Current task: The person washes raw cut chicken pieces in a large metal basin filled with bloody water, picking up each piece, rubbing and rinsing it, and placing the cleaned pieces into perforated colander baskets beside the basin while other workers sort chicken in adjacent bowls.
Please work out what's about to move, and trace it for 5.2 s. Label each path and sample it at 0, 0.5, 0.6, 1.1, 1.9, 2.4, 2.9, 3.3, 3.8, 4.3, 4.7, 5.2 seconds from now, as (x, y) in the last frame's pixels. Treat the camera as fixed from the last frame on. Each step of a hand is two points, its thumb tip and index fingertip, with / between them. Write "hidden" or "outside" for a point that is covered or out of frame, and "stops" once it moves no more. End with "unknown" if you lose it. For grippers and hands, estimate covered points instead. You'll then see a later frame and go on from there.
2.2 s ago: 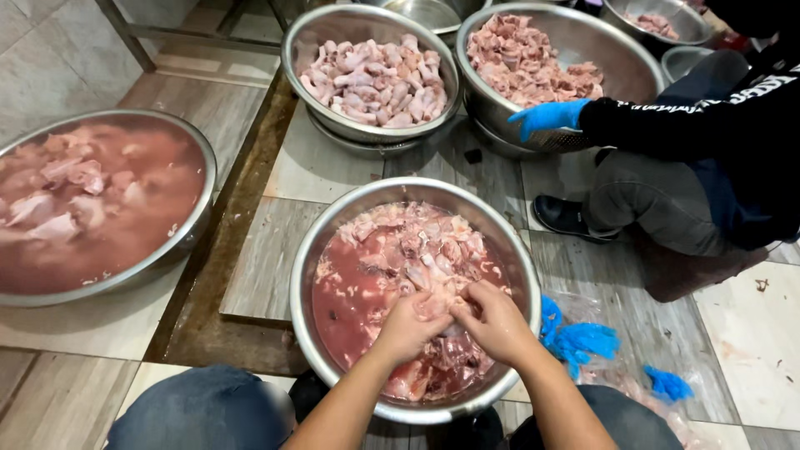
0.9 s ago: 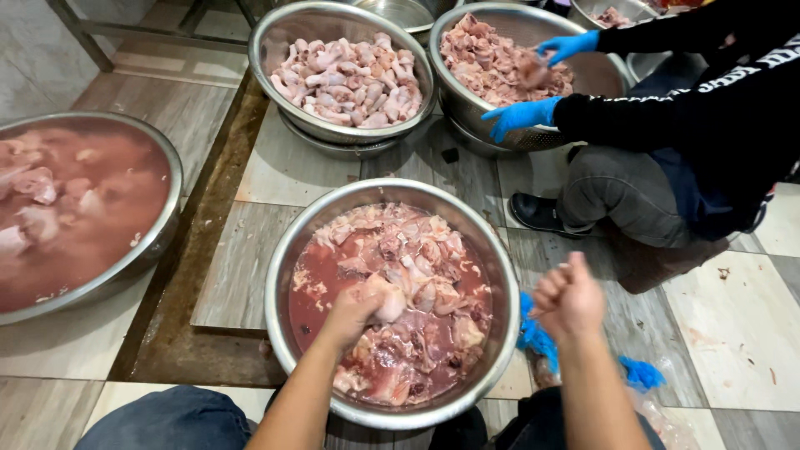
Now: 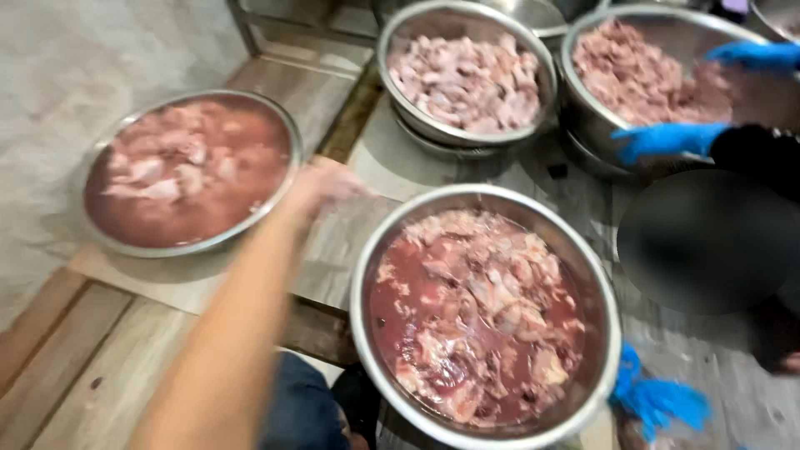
pink raw chicken piece: hidden hidden hidden hidden hidden hidden hidden hidden (465, 323) (439, 311) (426, 328) (427, 337)
left hand: (336, 192)/(332, 181) (356, 290)/(365, 277) (365, 310)/(377, 298) (398, 365)/(400, 357) (408, 317)/(409, 304) (422, 313)/(423, 304) (422, 309)/(425, 306) (428, 316)/(439, 311) (431, 327)/(436, 337) (428, 313)/(442, 305) (430, 341)/(442, 325) (424, 354)/(439, 321)

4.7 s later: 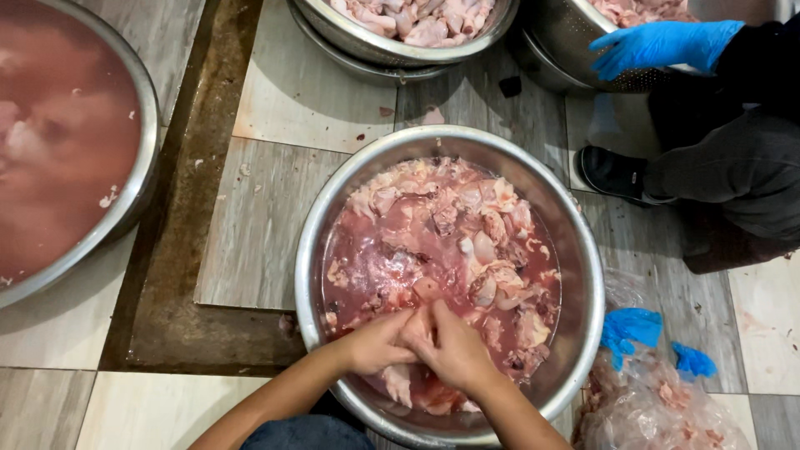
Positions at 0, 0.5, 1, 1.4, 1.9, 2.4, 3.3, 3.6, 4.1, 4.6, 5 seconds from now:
pink raw chicken piece: (410, 335) (414, 346) (335, 276) hidden hidden hidden hidden hidden hidden hidden hidden
pink raw chicken chunk: hidden hidden hidden hidden (401, 303) (371, 306) (52, 190) hidden hidden hidden hidden
left hand: (420, 353)/(425, 322) (416, 373)/(423, 321) (325, 280)/(341, 291) (187, 212)/(186, 199) (398, 296)/(399, 280) (368, 271)/(382, 280) (81, 217)/(119, 217) (352, 272)/(353, 260) (388, 335)/(381, 305) (425, 315)/(428, 311) (397, 304)/(403, 316)
right hand: (420, 325)/(431, 318) (436, 316)/(430, 324) (480, 296)/(476, 295) (421, 273)/(423, 245) (417, 285)/(409, 281) (424, 300)/(406, 291) (472, 272)/(474, 255) (471, 261)/(482, 236) (475, 303)/(472, 295) (447, 297)/(437, 298) (435, 316)/(429, 304)

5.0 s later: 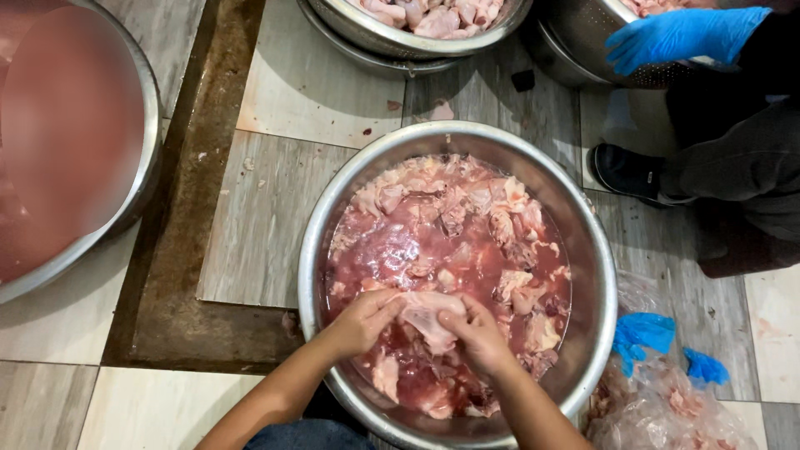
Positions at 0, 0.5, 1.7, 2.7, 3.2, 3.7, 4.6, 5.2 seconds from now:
raw chicken piece with loose skin: (431, 316) (448, 301) (422, 316) (401, 325) (412, 356) (136, 173) hidden hidden
raw chicken drumstick: hidden hidden hidden hidden hidden hidden (445, 329) (394, 335)
left hand: (402, 303)/(408, 315) (395, 291)/(391, 311) (408, 317)/(418, 307) (405, 319)/(416, 328) (394, 383)/(398, 391) (184, 225)/(181, 205) (425, 345)/(422, 304) (402, 299)/(413, 305)
right hand: (442, 316)/(436, 303) (481, 302)/(484, 298) (424, 328)/(432, 297) (413, 359)/(417, 345) (458, 293)/(448, 299) (571, 284)/(552, 280) (449, 295)/(452, 300) (401, 317)/(410, 303)

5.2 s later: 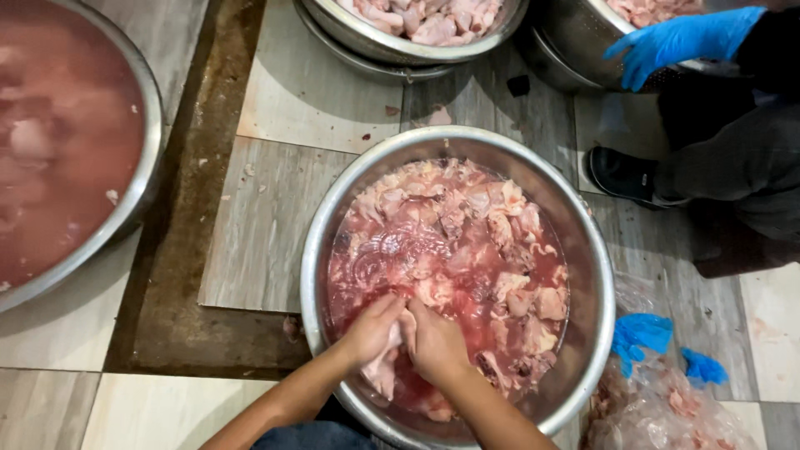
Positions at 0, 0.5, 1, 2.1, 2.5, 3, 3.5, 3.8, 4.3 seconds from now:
raw chicken drumstick: (395, 337) (401, 314) (389, 309) (401, 303) (373, 293) hidden hidden hidden hidden
raw chicken drumstick: hidden hidden hidden hidden hidden hidden (429, 331) (371, 297) (391, 351)
left hand: (402, 301)/(413, 308) (418, 320)/(419, 298) (394, 267)/(398, 263) (384, 287)/(396, 303) (347, 277)/(370, 293) (103, 210)/(140, 211) (430, 349)/(425, 296) (369, 277)/(390, 277) (384, 286)/(426, 329)
right hand: (402, 320)/(411, 305) (484, 299)/(479, 301) (390, 324)/(404, 310) (452, 318)/(435, 311) (423, 333)/(426, 312) (397, 334)/(409, 310) (447, 303)/(445, 305) (467, 303)/(460, 306) (397, 328)/(408, 312)

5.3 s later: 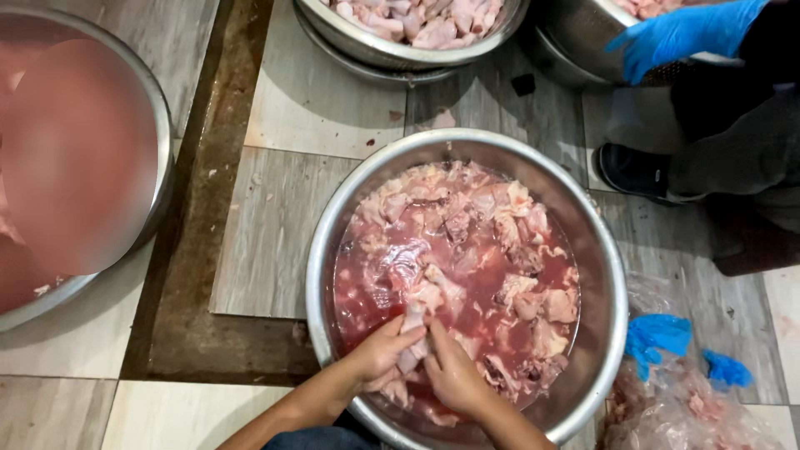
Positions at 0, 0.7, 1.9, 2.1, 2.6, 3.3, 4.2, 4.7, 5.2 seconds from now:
raw chicken thigh piece: hidden hidden (421, 334) (436, 326) (441, 321) (449, 313) (98, 174) hidden hidden
left hand: (418, 327)/(427, 320) (398, 323)/(400, 316) (423, 324)/(430, 328) (420, 314)/(436, 307) (391, 309)/(384, 282) (421, 314)/(430, 288) (290, 248)/(277, 227) (390, 385)/(401, 359) (421, 341)/(412, 302)
right hand: (427, 354)/(429, 313) (477, 333)/(488, 345) (486, 315)/(474, 320) (434, 329)/(442, 306) (449, 330)/(454, 323) (483, 319)/(467, 293) (425, 387)/(422, 367) (432, 387)/(428, 371) (487, 316)/(494, 302)

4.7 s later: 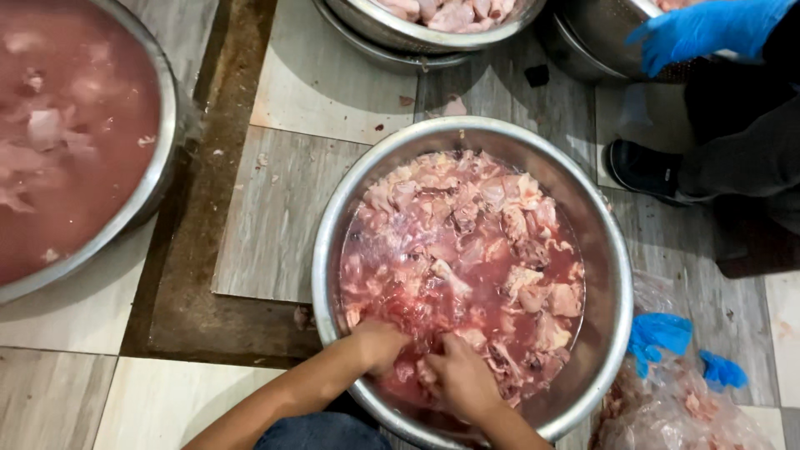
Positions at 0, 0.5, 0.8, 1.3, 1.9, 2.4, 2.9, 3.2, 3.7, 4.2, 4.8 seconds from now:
pale raw chicken chunk: hidden hidden hidden (433, 304) (411, 324) hidden hidden hidden hidden hidden hidden
long raw chicken piece: hidden hidden hidden hidden hidden hidden hidden hidden hidden (430, 336) (116, 171)
left hand: (390, 372)/(401, 347) (423, 330)/(415, 291) (404, 286)/(408, 275) (408, 310)/(420, 290) (398, 291)/(408, 304) (405, 375)/(421, 332) (398, 374)/(399, 368) (411, 387)/(419, 352) (413, 319)/(418, 289) (414, 302)/(431, 312) (95, 203)/(149, 189)
right hand: (433, 376)/(429, 360) (492, 308)/(499, 294) (443, 311)/(441, 305) (443, 301)/(434, 291) (417, 315)/(420, 300) (439, 296)/(447, 264) (441, 337)/(440, 319) (453, 386)/(456, 357) (494, 338)/(492, 327) (436, 360)/(440, 343) (425, 378)/(419, 349)

